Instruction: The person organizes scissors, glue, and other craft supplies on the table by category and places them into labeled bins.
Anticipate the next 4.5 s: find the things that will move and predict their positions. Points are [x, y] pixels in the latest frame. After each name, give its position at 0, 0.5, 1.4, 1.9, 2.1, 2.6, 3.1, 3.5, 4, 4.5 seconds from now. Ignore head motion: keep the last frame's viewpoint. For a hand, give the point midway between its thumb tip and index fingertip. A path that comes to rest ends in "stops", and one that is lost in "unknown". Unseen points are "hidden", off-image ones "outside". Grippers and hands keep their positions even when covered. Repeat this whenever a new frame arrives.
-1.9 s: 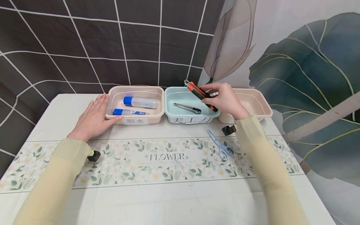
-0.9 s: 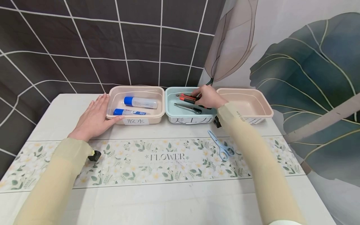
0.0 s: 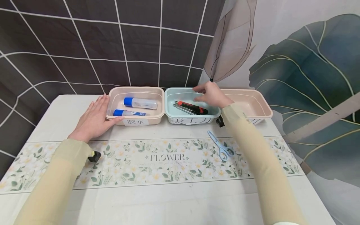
right hand: [196, 95] [202, 90] [215, 94] [223, 99] [224, 103] [227, 117] [225, 128] [225, 134] [224, 143] [224, 151]

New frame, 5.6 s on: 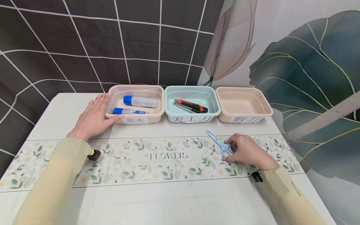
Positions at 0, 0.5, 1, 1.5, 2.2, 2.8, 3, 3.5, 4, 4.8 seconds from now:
light blue scissors: [220, 144] [222, 143] [221, 142] [222, 139] [224, 131] [228, 123] [231, 121] [237, 112] [242, 105] [245, 99]
right hand: [229, 152] [230, 150] [230, 149] [230, 146] [232, 138] [236, 132] [238, 130] [245, 123] [250, 115] [250, 106]

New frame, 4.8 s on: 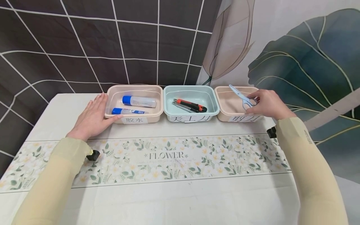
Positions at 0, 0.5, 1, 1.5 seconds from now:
light blue scissors: [244, 98] [242, 97] [237, 109] [237, 109]
right hand: [249, 105] [248, 103] [250, 97] [249, 85]

